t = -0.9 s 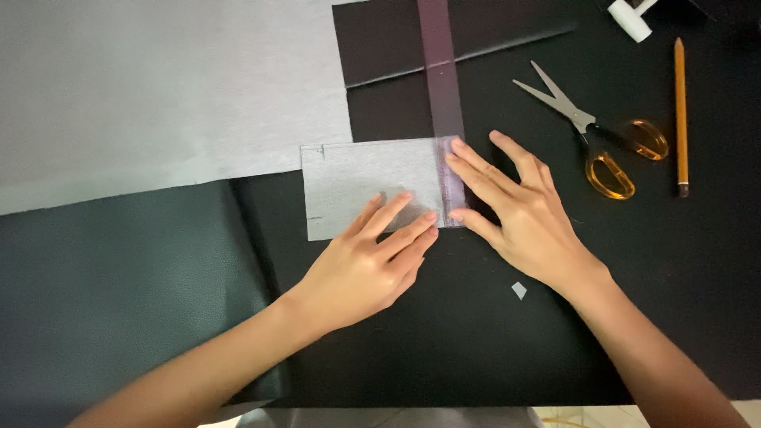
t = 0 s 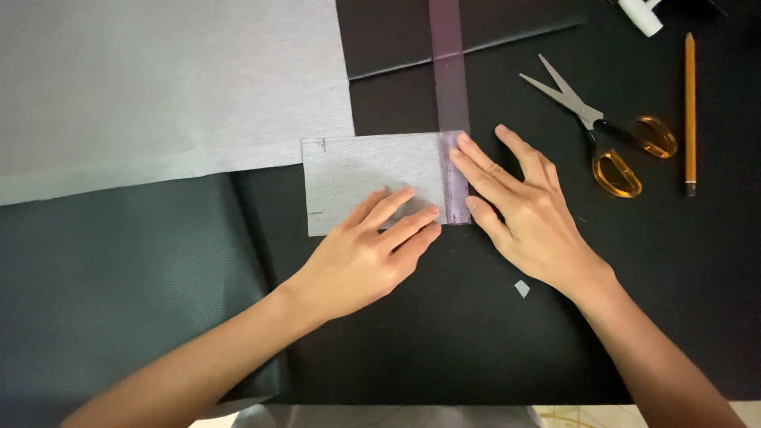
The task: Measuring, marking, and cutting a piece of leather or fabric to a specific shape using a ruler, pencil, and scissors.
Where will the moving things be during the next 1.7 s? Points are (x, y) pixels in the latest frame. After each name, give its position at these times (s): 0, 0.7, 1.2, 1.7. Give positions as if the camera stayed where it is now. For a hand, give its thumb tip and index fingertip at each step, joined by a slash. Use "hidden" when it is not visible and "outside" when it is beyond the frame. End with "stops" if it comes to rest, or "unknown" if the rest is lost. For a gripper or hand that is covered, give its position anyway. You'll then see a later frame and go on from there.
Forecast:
left hand: (420, 240)/(431, 231) (424, 236)/(433, 228) (429, 208)/(437, 168) (422, 219)/(430, 185)
right hand: (471, 200)/(456, 154) (469, 204)/(453, 157) (467, 208)/(464, 157) (469, 213)/(466, 167)

